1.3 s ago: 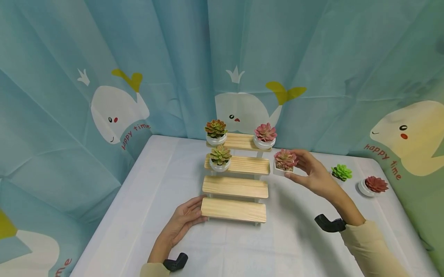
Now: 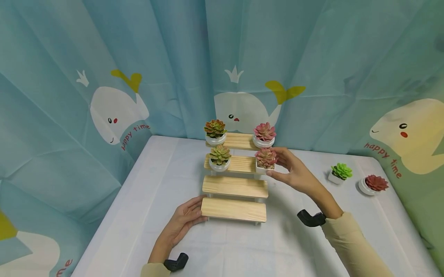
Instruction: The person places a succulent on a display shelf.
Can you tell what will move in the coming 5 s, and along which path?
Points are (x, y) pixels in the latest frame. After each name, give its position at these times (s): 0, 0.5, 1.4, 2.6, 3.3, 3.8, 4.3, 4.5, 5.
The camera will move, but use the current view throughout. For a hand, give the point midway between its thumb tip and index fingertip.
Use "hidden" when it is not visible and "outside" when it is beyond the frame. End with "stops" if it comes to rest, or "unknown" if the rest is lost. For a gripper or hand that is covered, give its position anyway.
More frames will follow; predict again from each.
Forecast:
bright green succulent in white pot: (340, 173) (340, 173) (340, 173) (341, 173) (341, 173) (340, 173) (337, 179) (330, 180) (309, 184)
right hand: (267, 162) (270, 162) (320, 165) (346, 175) (344, 174) (342, 175) (339, 179) (331, 181) (306, 185)

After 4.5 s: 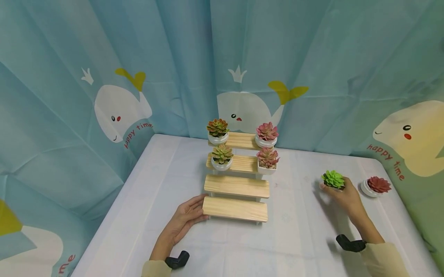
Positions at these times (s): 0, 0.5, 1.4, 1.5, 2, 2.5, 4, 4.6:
bright green succulent in white pot: (332, 181) (311, 184) (288, 192) (284, 191) (260, 192) (239, 186) (221, 182) (221, 182)
right hand: (333, 182) (308, 186) (283, 195) (279, 195) (255, 195) (234, 189) (219, 183) (229, 187)

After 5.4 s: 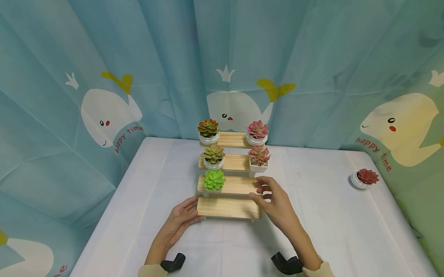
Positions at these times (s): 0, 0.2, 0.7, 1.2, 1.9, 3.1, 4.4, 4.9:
dark red succulent in round white pot: (364, 178) (364, 178) (364, 178) (364, 178) (364, 178) (365, 178) (352, 178) (326, 176)
right hand: (253, 188) (264, 184) (293, 174) (332, 169) (369, 171) (369, 178) (355, 178) (330, 176)

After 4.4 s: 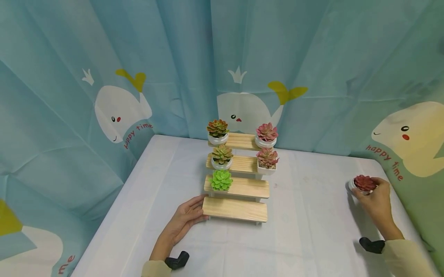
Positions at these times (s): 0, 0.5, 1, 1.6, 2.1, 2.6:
dark red succulent in round white pot: (362, 185) (335, 181) (318, 179) (296, 183) (282, 186) (269, 189)
right hand: (364, 185) (338, 182) (320, 181) (299, 185) (283, 188) (270, 191)

